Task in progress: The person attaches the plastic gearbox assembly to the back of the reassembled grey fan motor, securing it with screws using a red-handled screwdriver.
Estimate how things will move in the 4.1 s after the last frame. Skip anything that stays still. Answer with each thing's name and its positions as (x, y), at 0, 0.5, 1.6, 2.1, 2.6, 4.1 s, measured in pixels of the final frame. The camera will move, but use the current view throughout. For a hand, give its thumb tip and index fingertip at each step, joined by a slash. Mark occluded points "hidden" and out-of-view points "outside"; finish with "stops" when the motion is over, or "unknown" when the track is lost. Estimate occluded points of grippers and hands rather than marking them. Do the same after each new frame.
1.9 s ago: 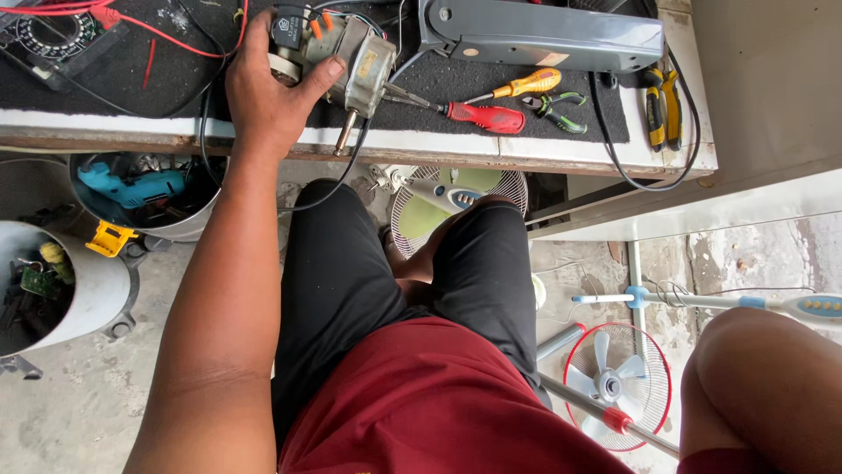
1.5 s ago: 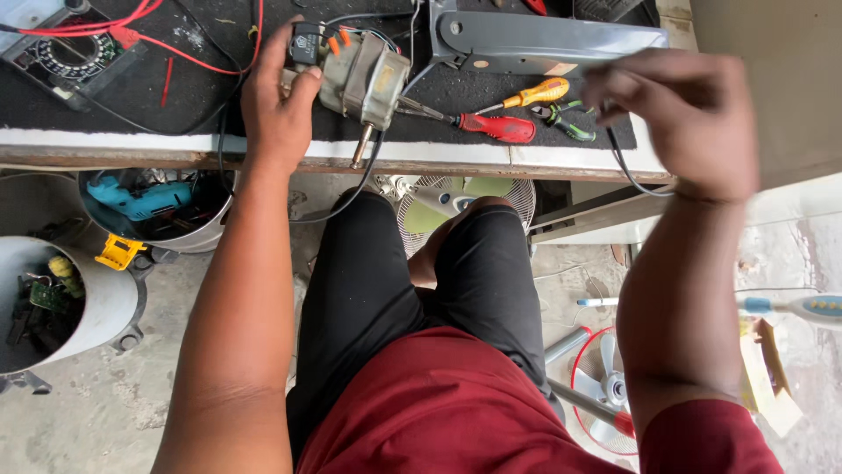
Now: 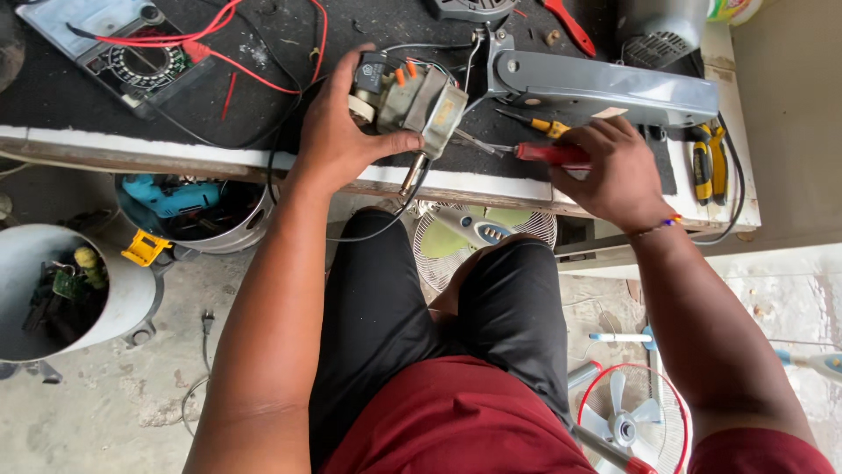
grey fan motor with plastic gearbox: (416, 105) (418, 106) (523, 127) (529, 126) (529, 122) (540, 114)
red-handled screwdriver: (547, 154) (702, 177) outside outside (744, 46) outside
black capacitor with wires: (372, 72) (385, 77) (550, 125) (554, 127) (557, 116) (568, 103)
left hand: (421, 144)/(372, 48) (412, 144)/(376, 50) (520, 168)/(543, 89) (523, 170)/(551, 89) (534, 163)/(558, 85) (570, 133)/(561, 69)
right hand: (553, 167)/(561, 144) (701, 195)/(728, 170) outside (745, 8)/outside (638, 77)/outside (704, 66)/outside

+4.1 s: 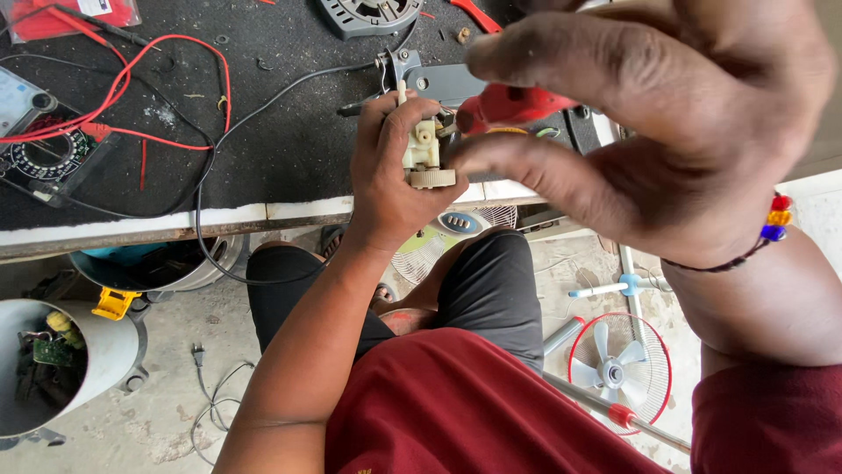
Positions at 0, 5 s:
grey fan motor with plastic gearbox: (425, 147) (420, 130)
red-handled screwdriver: (510, 105) (512, 41)
black capacitor with wires: (449, 134) (449, 112)
left hand: (460, 158)/(432, 107) (446, 136)/(421, 80)
right hand: (472, 171)/(493, 56) (454, 61)/(459, 52)

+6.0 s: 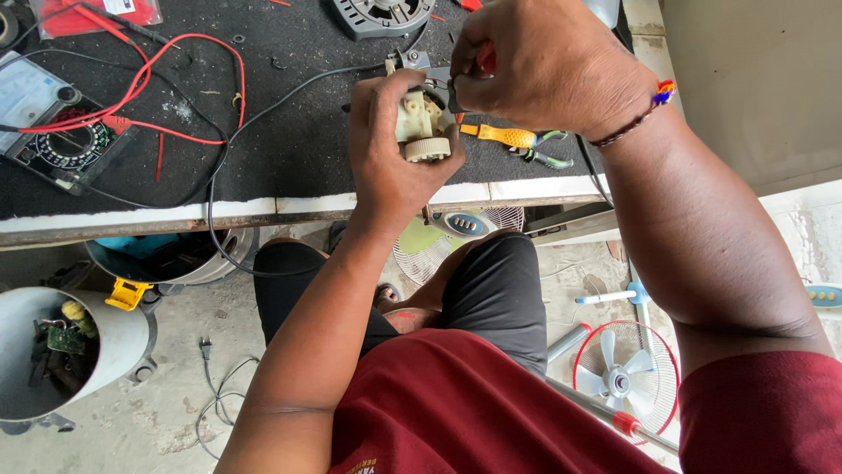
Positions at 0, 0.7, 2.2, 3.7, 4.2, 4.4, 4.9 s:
grey fan motor with plastic gearbox: (421, 121) (411, 118) (350, 131) (328, 156) (324, 148) (329, 149) (342, 143)
red-handled screwdriver: (485, 58) (500, 89) (419, 78) (410, 178) (423, 208) (474, 212) (530, 152)
black capacitor with wires: (454, 99) (451, 115) (365, 105) (359, 85) stops
left hand: (447, 128)/(421, 79) (449, 116)/(448, 93) (379, 118)/(343, 96) (288, 164)/(294, 119) (360, 163)/(300, 104) (362, 168)/(314, 103) (384, 161)/(326, 106)
right hand: (471, 87)/(467, 74) (468, 103)/(467, 97) (377, 120)/(348, 84) (380, 182)/(381, 159) (386, 211)/(382, 171) (446, 185)/(442, 147) (567, 128)/(561, 140)

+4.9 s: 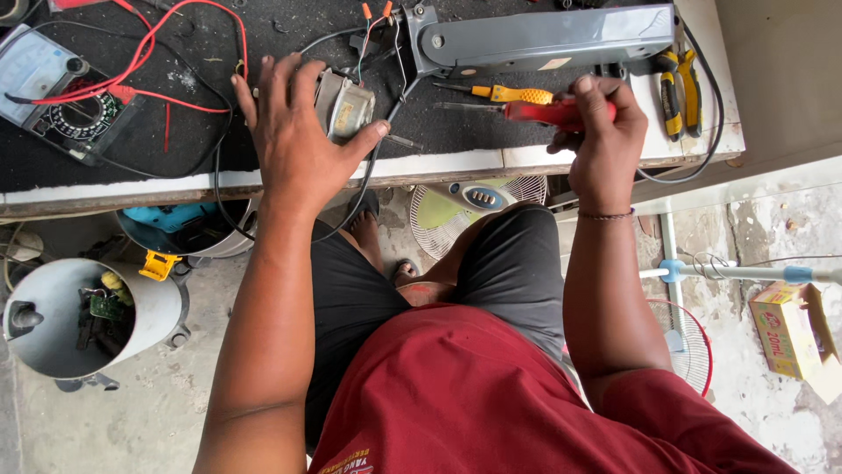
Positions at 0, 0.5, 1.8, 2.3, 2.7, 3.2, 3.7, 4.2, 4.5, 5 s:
red-handled screwdriver: (542, 112) (512, 172) (433, 154) (434, 148) (429, 143) (436, 137) (445, 130) (451, 140) (448, 139) (454, 131)
left hand: (385, 126)/(322, 68) (367, 124)/(341, 73) (371, 117)/(343, 67) (374, 119)/(342, 67) (372, 119)/(343, 69) (374, 122)/(338, 69) (374, 120)/(337, 69) (318, 70)/(327, 71) stops
right hand: (582, 82)/(576, 97) (511, 190)/(512, 167) (439, 174)/(428, 146) (434, 168)/(425, 139) (432, 169)/(408, 133) (456, 153)/(443, 137) (446, 146)/(444, 117) (479, 146)/(459, 126) (484, 130)/(455, 131) (456, 150)/(458, 124)

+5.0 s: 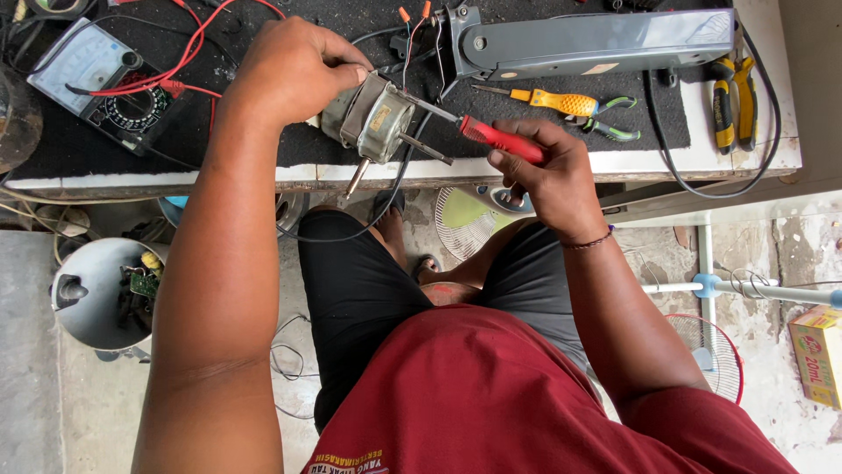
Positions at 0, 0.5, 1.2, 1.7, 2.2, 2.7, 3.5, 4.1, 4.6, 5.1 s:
red-handled screwdriver: (491, 137) (486, 129) (486, 136) (489, 133) (488, 128) (482, 133) (496, 127) (488, 128) (490, 134) (504, 119)
left hand: (360, 69)/(367, 66) (354, 68)/(362, 67) (356, 72)/(364, 71) (356, 69)/(366, 72) (351, 68)/(361, 70) (354, 71)/(365, 69) (354, 74)/(365, 71) (353, 78)/(362, 69) (354, 72)/(352, 63) (351, 71)/(353, 58)
right hand: (492, 157)/(496, 130) (489, 155)/(497, 123) (488, 156)/(495, 135) (488, 153)/(493, 130) (489, 149)/(496, 119) (490, 147)/(490, 123) (505, 141)/(514, 123) (498, 149)/(502, 127) (498, 149)/(499, 139) (524, 134)/(520, 133)

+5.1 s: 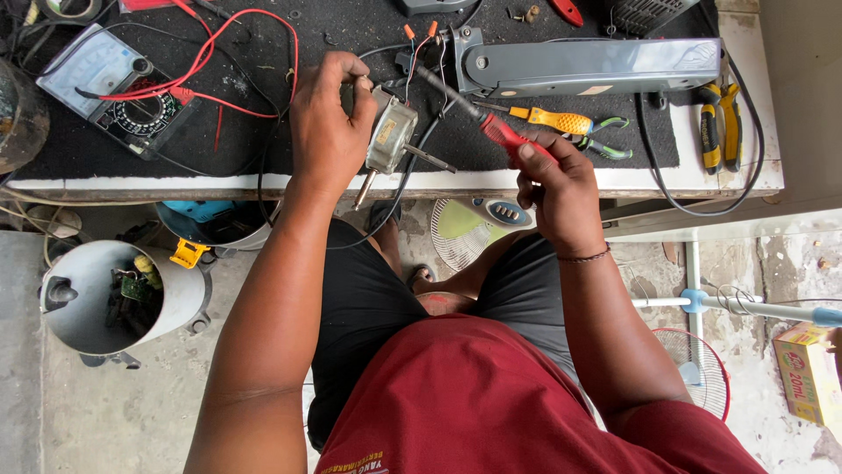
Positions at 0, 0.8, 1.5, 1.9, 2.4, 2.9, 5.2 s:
grey fan motor with plastic gearbox: (384, 129) (381, 136) (367, 125) stops
red-handled screwdriver: (505, 136) (425, 74) (508, 98) (530, 157) (533, 190) (526, 181) hidden
thin metal screw: hidden (387, 95) (439, 118) (451, 172) (461, 177) (463, 176) hidden
left hand: (360, 85)/(362, 73) (363, 83)/(358, 74) (383, 110)/(381, 106) (439, 184)/(438, 167) (444, 189)/(444, 174) (456, 182)/(457, 170) (396, 180)/(345, 124)
right hand: (524, 150)/(519, 149) (398, 103)/(419, 113) (452, 115)/(465, 100) (463, 172)/(474, 162) (472, 179)/(479, 164) (479, 172)/(477, 184) (559, 28)/(555, 51)

